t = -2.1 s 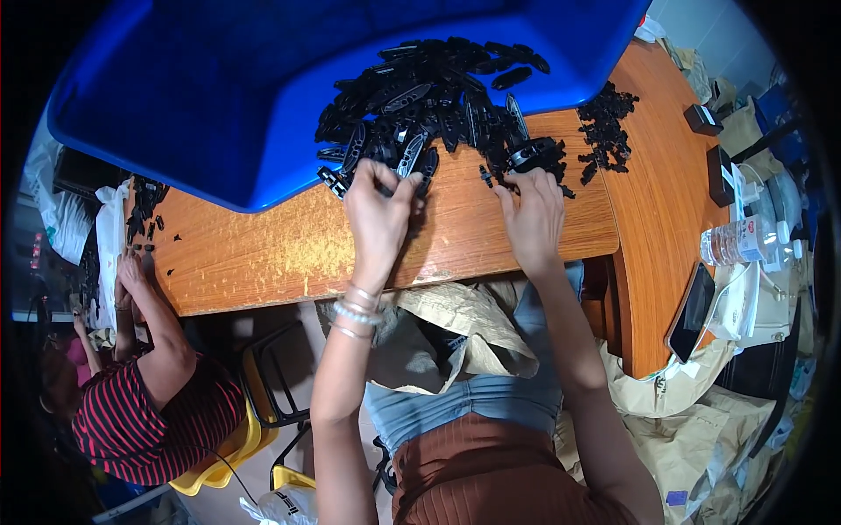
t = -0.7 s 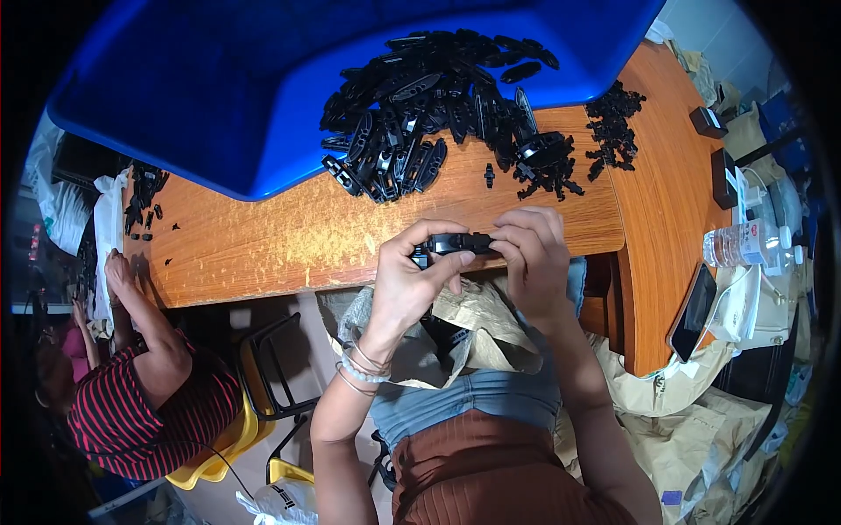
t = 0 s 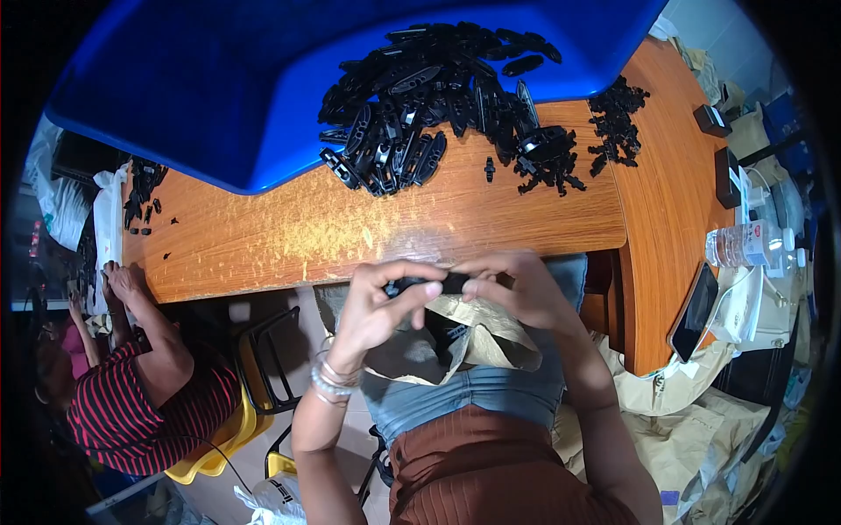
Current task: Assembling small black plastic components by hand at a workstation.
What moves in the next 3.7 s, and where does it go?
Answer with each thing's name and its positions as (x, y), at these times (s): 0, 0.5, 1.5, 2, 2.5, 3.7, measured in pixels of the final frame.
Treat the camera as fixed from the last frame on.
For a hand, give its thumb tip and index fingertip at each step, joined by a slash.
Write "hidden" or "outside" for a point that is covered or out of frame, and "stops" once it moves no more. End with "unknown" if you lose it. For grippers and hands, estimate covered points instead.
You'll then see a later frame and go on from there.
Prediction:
black oval plastic housing: (430, 157) (430, 157) (475, 254) (456, 247) (421, 330) hidden
black oval plastic housing: hidden hidden (423, 166) (423, 166) (423, 166) (457, 240)
small black plastic clip: (489, 169) (494, 171) (472, 237) (478, 246) hidden hidden
left hand: (437, 288)/(441, 279) (451, 279)/(448, 277) (468, 255)/(462, 214) (460, 260)/(451, 238) (415, 326)/(419, 324) (464, 252)/(464, 228)
right hand: (475, 275)/(464, 258) (499, 162)/(501, 156) (493, 236)/(483, 224) (487, 258)/(482, 243) (516, 229)/(510, 220) (501, 238)/(498, 231)

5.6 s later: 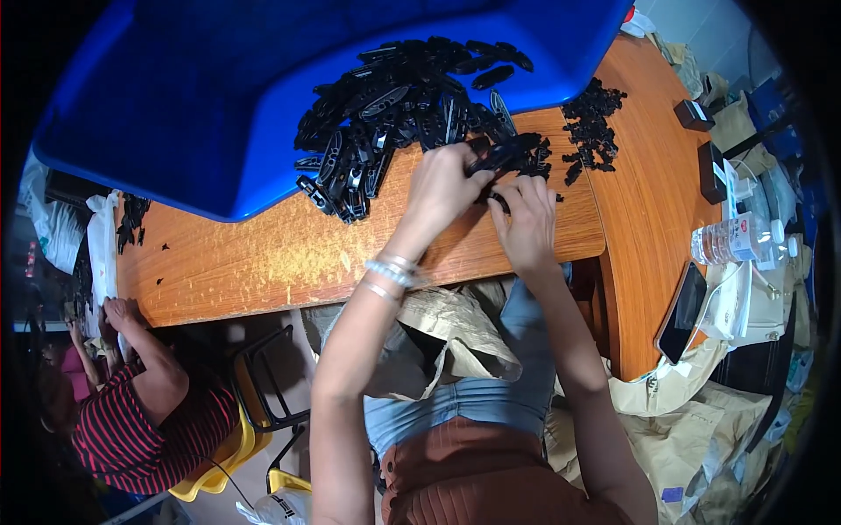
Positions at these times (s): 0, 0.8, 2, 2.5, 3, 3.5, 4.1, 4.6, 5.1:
black oval plastic housing: (502, 155) (431, 257) hidden hidden hidden hidden hidden hidden hidden
black oval plastic housing: hidden hidden (313, 197) (325, 184) (406, 222) (401, 234) (400, 241) (391, 267) (392, 310)
small black plastic clip: (499, 201) (450, 251) hidden hidden hidden hidden hidden hidden hidden
small black plastic clip: hidden hidden (463, 183) (474, 178) (464, 189) (442, 183) (430, 213) (412, 259) (411, 309)
left hand: (483, 175)/(466, 168) (437, 266)/(432, 244) (388, 330)/(385, 323) (345, 185)/(334, 183) (398, 229)/(398, 212) (400, 241)/(396, 226) (399, 251)/(395, 234) (403, 271)/(399, 252) (390, 321)/(396, 308)
right hand: (495, 204)/(499, 197) (469, 250)/(465, 240) (480, 195)/(475, 188) (478, 169)/(480, 167) (482, 179)/(466, 186) (453, 179)/(448, 172) (441, 211)/(433, 199) (431, 257)/(427, 247) (431, 296)/(423, 285)

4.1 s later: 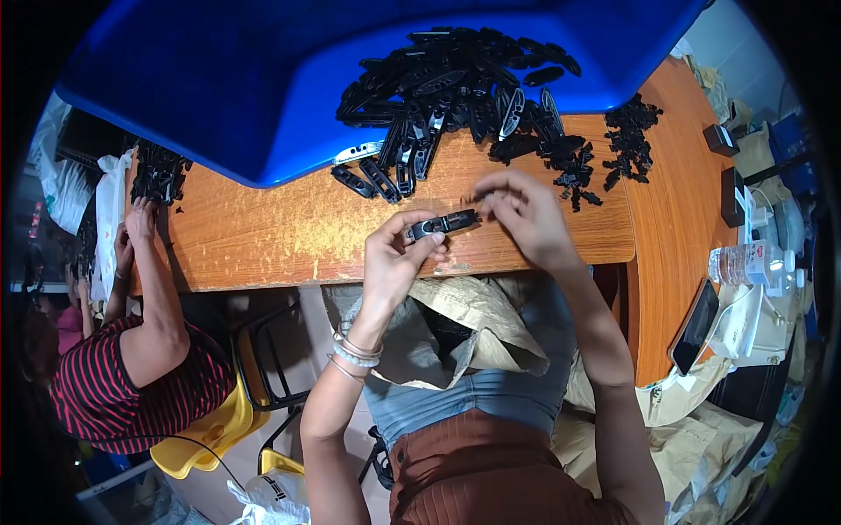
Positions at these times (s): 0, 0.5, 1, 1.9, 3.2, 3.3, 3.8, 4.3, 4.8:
black oval plastic housing: (443, 224) (437, 249) (431, 294) hidden hidden hidden hidden hidden hidden
black oval plastic housing: (380, 181) (380, 181) (380, 181) (389, 202) (443, 285) (435, 329) hidden hidden hidden
black oval plastic housing: (355, 181) (355, 181) (355, 181) (355, 181) (355, 181) (355, 181) (345, 194) (457, 272) (453, 275)
small black plastic clip: (476, 199) (456, 244) (447, 295) hidden hidden hidden hidden hidden hidden
small black plastic clip: hidden hidden (511, 198) (481, 215) (464, 281) hidden hidden hidden hidden
small black plastic clip: hidden hidden hidden hidden (531, 197) (531, 197) (499, 218) (475, 255) (474, 264)
left hand: (440, 235)/(436, 217) (446, 255)/(443, 235) (426, 305)/(433, 292) (393, 225)/(376, 212) (440, 296)/(445, 280) (432, 330)/(440, 315) (341, 207)/(341, 183) (468, 279)/(466, 247) (460, 281)/(460, 259)
right hand: (487, 199)/(480, 187) (475, 244)/(473, 233) (469, 283)/(461, 272) (501, 214)/(490, 200) (468, 288)/(464, 265) (493, 254)/(494, 241) (504, 220)/(511, 217) (495, 263)/(495, 248) (488, 275)/(479, 257)

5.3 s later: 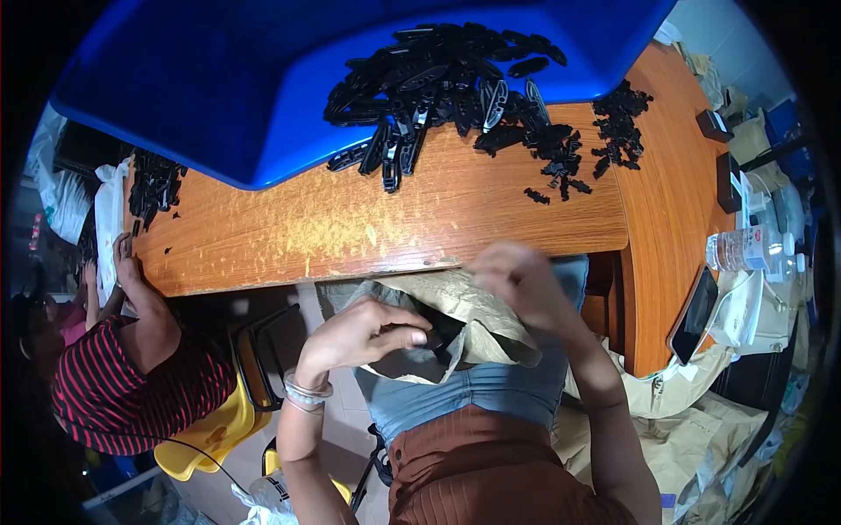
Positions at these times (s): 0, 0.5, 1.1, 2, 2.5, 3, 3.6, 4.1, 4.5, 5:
black oval plastic housing: (392, 168) (390, 185) (453, 242) (445, 261) (440, 282) hidden hidden hidden hidden hidden
black oval plastic housing: hidden hidden (372, 169) (372, 169) (372, 169) (371, 168) (426, 229) (452, 260) (449, 264) (442, 280)
small black plastic clip: (536, 196) (500, 211) (469, 237) (464, 257) (461, 278) hidden hidden hidden hidden hidden
small black plastic clip: hidden hidden hidden hidden hidden (582, 184) (526, 211) (485, 239) (472, 257) (463, 276)
left hand: (425, 336)/(428, 321) (392, 192)/(387, 180) (451, 267)/(439, 241) (456, 273)/(455, 250) (431, 293)/(437, 273) (372, 185)/(353, 181) (426, 249)/(430, 211) (462, 273)/(459, 246) (462, 280)/(461, 251) (434, 292)/(439, 275)
right hand: (485, 273)/(478, 263) (510, 207)/(504, 194) (482, 238)/(474, 227) (482, 257)/(479, 249) (455, 293)/(454, 269) (585, 188)/(590, 182) (535, 222)/(527, 206) (499, 248)/(490, 232) (487, 260)/(481, 248) (466, 289)/(458, 273)

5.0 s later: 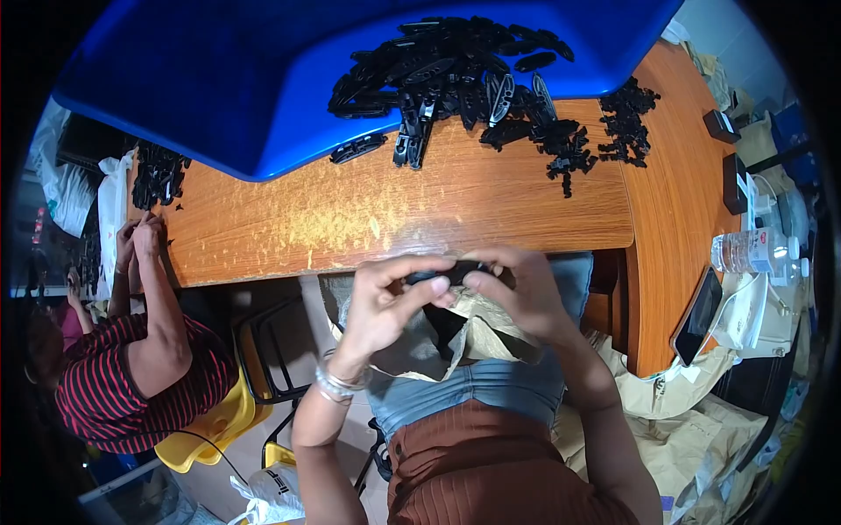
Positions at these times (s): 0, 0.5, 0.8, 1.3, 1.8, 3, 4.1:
black oval plastic housing: (357, 148) (362, 146) (353, 155) (468, 253) (464, 257) hidden hidden
black oval plastic housing: hidden hidden (402, 145) (402, 145) (402, 145) (380, 171) (441, 238)
small black plastic clip: (566, 185) (566, 191) (541, 205) (492, 250) (489, 253) hidden hidden
small black plastic clip: hidden hidden hidden hidden hidden (475, 191) (469, 234)
left hand: (438, 286)/(444, 269) (357, 166)/(351, 150) (360, 170)/(346, 160) (476, 267)/(468, 237) (466, 268)/(462, 246) (396, 161)/(385, 153) (448, 252)/(438, 233)
right hand: (470, 284)/(462, 267) (568, 190)/(575, 187) (552, 212)/(544, 203) (509, 251)/(508, 247) (490, 270)/(482, 245) (498, 197)/(492, 190) (464, 247)/(467, 225)

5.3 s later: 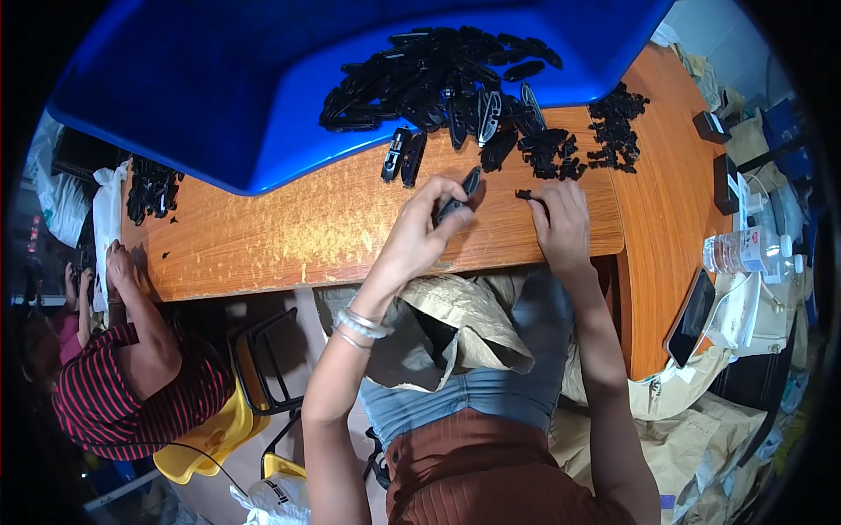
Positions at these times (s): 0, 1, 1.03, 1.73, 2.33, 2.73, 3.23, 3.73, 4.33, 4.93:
black oval plastic housing: (459, 196) (468, 251) (468, 251) hidden hidden hidden hidden hidden hidden hidden
black oval plastic housing: (414, 159) (414, 159) (414, 159) (432, 171) (466, 243) (455, 251) (436, 334) hidden hidden hidden
black oval plastic housing: (396, 154) (396, 154) (396, 154) (396, 154) (396, 154) (396, 154) (396, 154) (389, 153) (445, 228) (464, 261)
black oval plastic housing: (498, 150) (498, 150) (498, 150) (498, 150) (498, 150) (498, 150) (498, 150) (491, 157) (506, 183) (506, 183)
small black plastic clip: (526, 196) (491, 249) (491, 249) hidden hidden hidden hidden hidden hidden hidden
small black plastic clip: hidden hidden hidden (539, 181) (486, 238) (479, 249) hidden hidden hidden hidden
small black plastic clip: hidden hidden hidden hidden hidden hidden hidden hidden (500, 203) (475, 253)
left hand: (459, 216)/(459, 197) (468, 260)/(471, 249) (468, 258)/(472, 249) (424, 201)/(419, 192) (465, 259)/(459, 236) (455, 261)/(444, 245) (432, 349)/(433, 337) (379, 172)/(373, 154) (445, 239)/(440, 218) (468, 275)/(463, 251)
right hand: (537, 199)/(538, 196) (489, 265)/(485, 243) (488, 264)/(485, 243) (547, 187)/(546, 180) (499, 240)/(502, 233) (473, 272)/(470, 243) (498, 231)/(489, 222) (494, 178)/(501, 171) (513, 205)/(502, 205) (485, 252)/(484, 248)

